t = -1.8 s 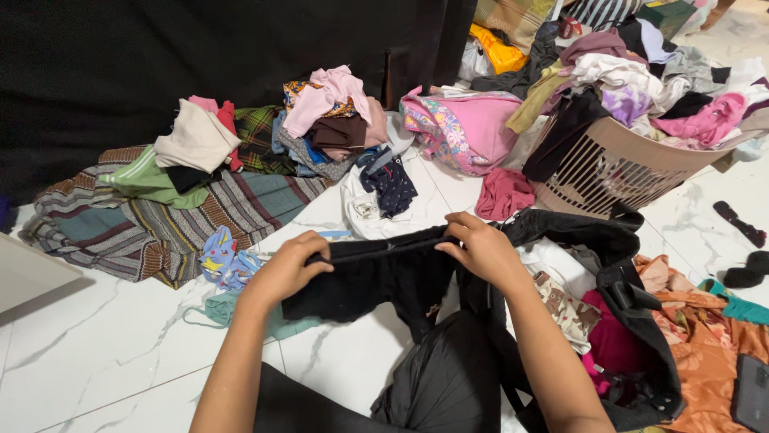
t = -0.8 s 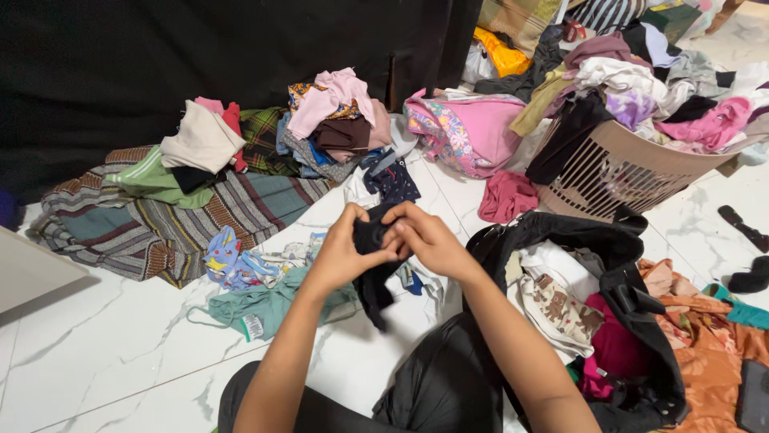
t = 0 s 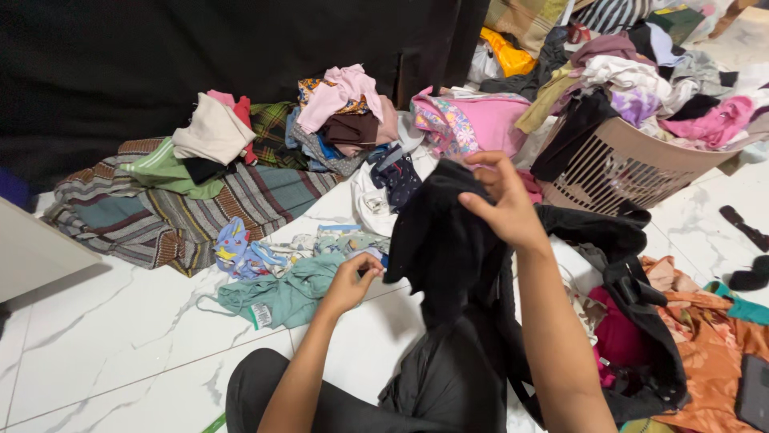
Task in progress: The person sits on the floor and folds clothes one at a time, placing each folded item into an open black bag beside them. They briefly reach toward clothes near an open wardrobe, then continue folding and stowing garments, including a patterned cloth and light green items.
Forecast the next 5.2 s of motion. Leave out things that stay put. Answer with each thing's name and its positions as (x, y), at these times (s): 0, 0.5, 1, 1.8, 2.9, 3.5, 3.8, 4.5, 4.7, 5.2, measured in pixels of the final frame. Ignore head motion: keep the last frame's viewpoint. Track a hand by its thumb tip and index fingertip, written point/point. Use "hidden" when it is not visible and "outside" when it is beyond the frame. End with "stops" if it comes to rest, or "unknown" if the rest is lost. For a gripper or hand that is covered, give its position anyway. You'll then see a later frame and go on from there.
black shorts: (447, 241) (472, 243) (466, 256) (436, 259) (405, 246) (427, 339) (444, 366) (444, 373) (443, 377) (465, 376)
left hand: (380, 268)/(379, 264) (431, 270)/(424, 245) (408, 287)/(407, 275) (381, 266)/(375, 255) (358, 259)/(356, 253) (418, 353)/(424, 343) (444, 349)/(471, 333) (400, 323)/(408, 316) (393, 346)/(393, 330) outside/(478, 358)
right hand: (461, 200)/(469, 163) (519, 190)/(517, 160) (524, 209)/(520, 194) (457, 224)/(451, 207) (450, 245)/(449, 223) (487, 383)/(468, 372) (511, 415)/(495, 403) (498, 398)/(502, 381) (498, 403)/(503, 383) (526, 395)/(530, 374)

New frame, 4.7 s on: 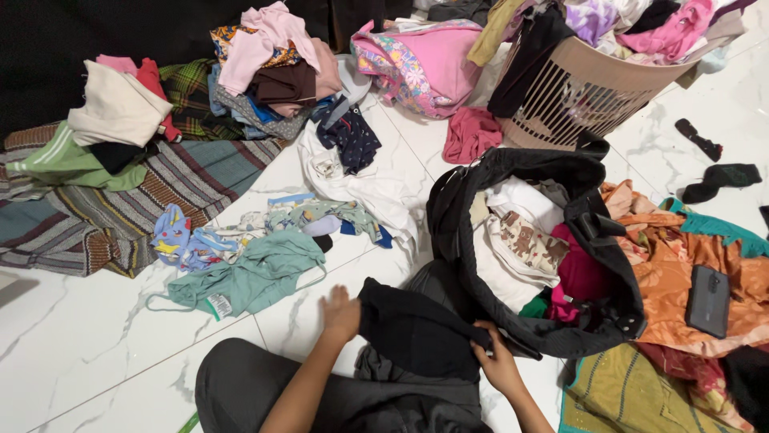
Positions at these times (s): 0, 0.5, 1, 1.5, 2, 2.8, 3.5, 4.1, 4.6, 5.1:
black shorts: (417, 331) (436, 331) (419, 318) (384, 298) (384, 227) (434, 317) (425, 289) (424, 298) (432, 283) (523, 239)
left hand: (364, 310)/(362, 294) (457, 395)/(447, 311) (449, 370)/(443, 333) (356, 299)/(373, 292) (353, 259)/(361, 249) (423, 392)/(437, 326) (407, 287)/(410, 287) (394, 292)/(369, 271) (430, 281)/(417, 270) (447, 268)/(435, 245)
right hand: (471, 345)/(475, 326) (495, 340)/(497, 320) (435, 292)/(437, 272) (414, 275)/(412, 253) (416, 249)/(413, 237) (470, 353)/(465, 338) (448, 321)/(465, 303) (428, 291)/(429, 274) (435, 293)/(442, 267) (524, 231)/(522, 216)

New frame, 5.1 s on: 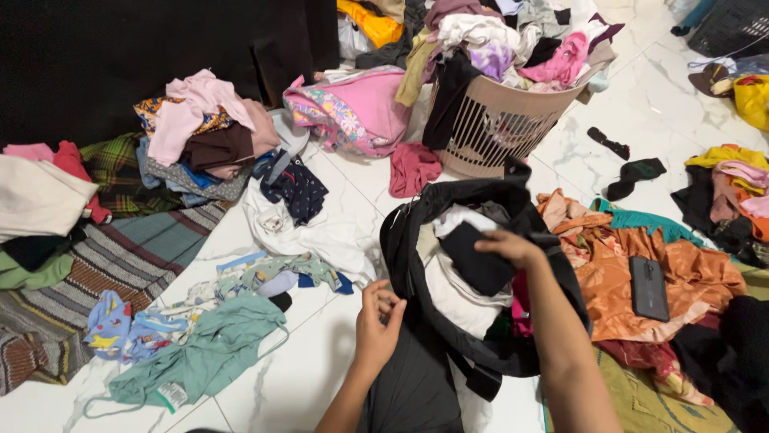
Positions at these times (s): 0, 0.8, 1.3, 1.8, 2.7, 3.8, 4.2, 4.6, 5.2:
mint green garment with straps: (207, 350) (207, 350) (207, 350) (199, 359) (326, 306) (183, 347) (201, 327) (224, 348) (258, 294)
small white and green tag: (172, 396) (172, 396) (172, 396) (172, 396) (296, 382) (306, 361) (367, 353) hidden hidden
left hand: (401, 302)/(386, 281) (370, 306)/(366, 295) (310, 328)/(299, 315) (254, 322)/(250, 312) (308, 319)/(284, 281) (158, 314)/(128, 309) (190, 313)/(180, 306) (235, 299)/(224, 283) (205, 306)/(200, 285)
right hand: (474, 248)/(471, 234) (466, 256)/(451, 233) (465, 260)/(454, 229) (416, 309)/(419, 272) (323, 290)/(325, 299) (308, 378)/(303, 357) (376, 363)/(374, 351) (424, 413)/(417, 384) (299, 235)/(295, 224)

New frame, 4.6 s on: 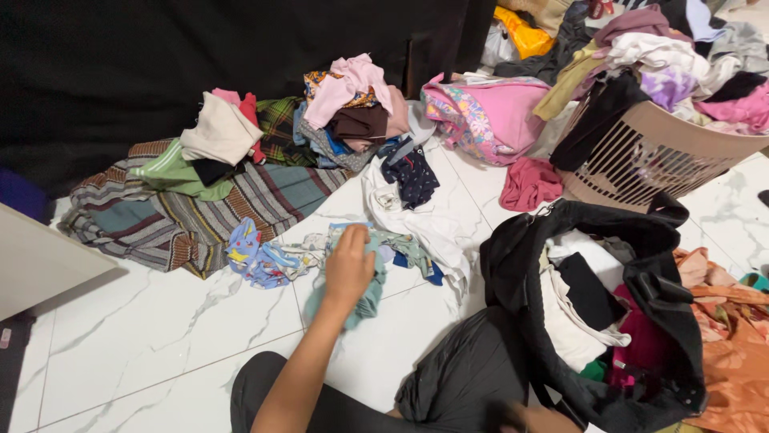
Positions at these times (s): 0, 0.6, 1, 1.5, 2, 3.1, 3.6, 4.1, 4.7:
mint green garment with straps: (354, 289) (393, 255) (385, 235) (368, 249) (396, 252) (400, 259) (384, 250) (380, 248) (361, 246)
left hand: (370, 252)/(368, 236) (344, 250)/(348, 231) (326, 214)/(322, 210) (293, 208)/(288, 205) (352, 242)/(350, 220) (396, 218)/(392, 194) (367, 224)/(359, 203) (355, 229)/(348, 209) (330, 225)/(321, 216)
right hand: (501, 423)/(500, 394) (437, 216)/(438, 205) (463, 200)/(448, 185) (453, 238)/(431, 237) (467, 211)/(463, 208) (448, 200)/(463, 188) (439, 227)/(438, 214) (454, 226)/(451, 224) (471, 232)/(469, 233)

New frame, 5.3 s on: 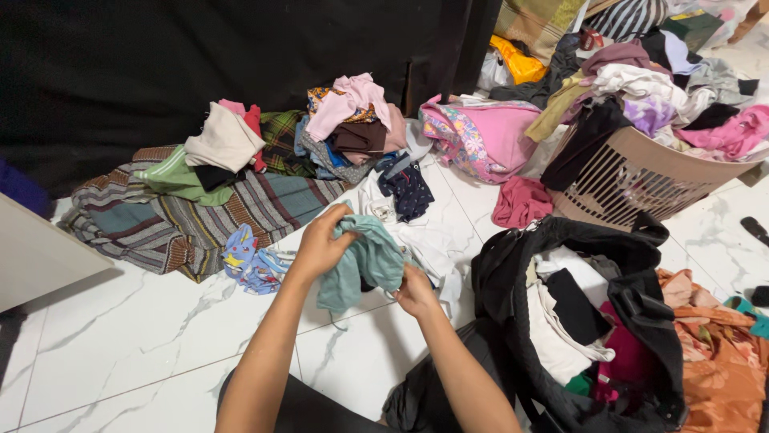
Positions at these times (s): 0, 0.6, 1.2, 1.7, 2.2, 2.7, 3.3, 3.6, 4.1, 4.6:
mint green garment with straps: (361, 259) (363, 252) (394, 254) (392, 272) (402, 279) (463, 356) (459, 367) (460, 366) (465, 355) (444, 326)
left hand: (357, 234)/(349, 222) (332, 231)/(325, 220) (366, 230)/(340, 194) (397, 230)/(385, 206) (398, 267)/(396, 231) (430, 394)/(437, 384) (431, 413)/(423, 375) (435, 374)/(427, 366) (429, 334)/(421, 324) (450, 343)/(426, 313)
right hand: (399, 262)/(391, 265) (441, 255)/(446, 253) (431, 213)/(436, 208) (400, 238)/(399, 231) (430, 261)/(434, 206) (494, 394)/(472, 380) (464, 385)/(474, 362) (480, 374)/(498, 362) (457, 366)/(445, 333) (463, 321)/(452, 317)

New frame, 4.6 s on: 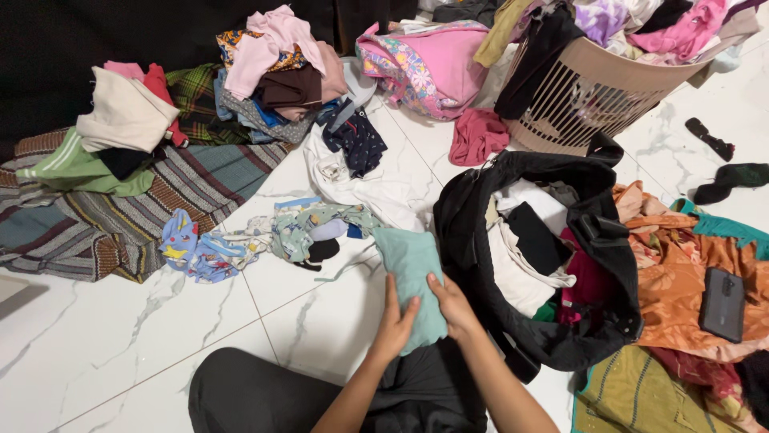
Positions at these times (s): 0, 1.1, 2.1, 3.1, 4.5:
mint green garment with straps: (412, 283) (431, 319) (561, 201) (577, 199) (574, 197)
left hand: (421, 300)/(393, 273) (430, 331)/(424, 260) (478, 298)/(475, 254) (486, 306)/(491, 276) (376, 268)/(374, 257)
right hand: (431, 275)/(419, 271) (468, 296)/(432, 280) (577, 207)/(572, 199) (566, 202)/(575, 210) (538, 143)/(565, 129)

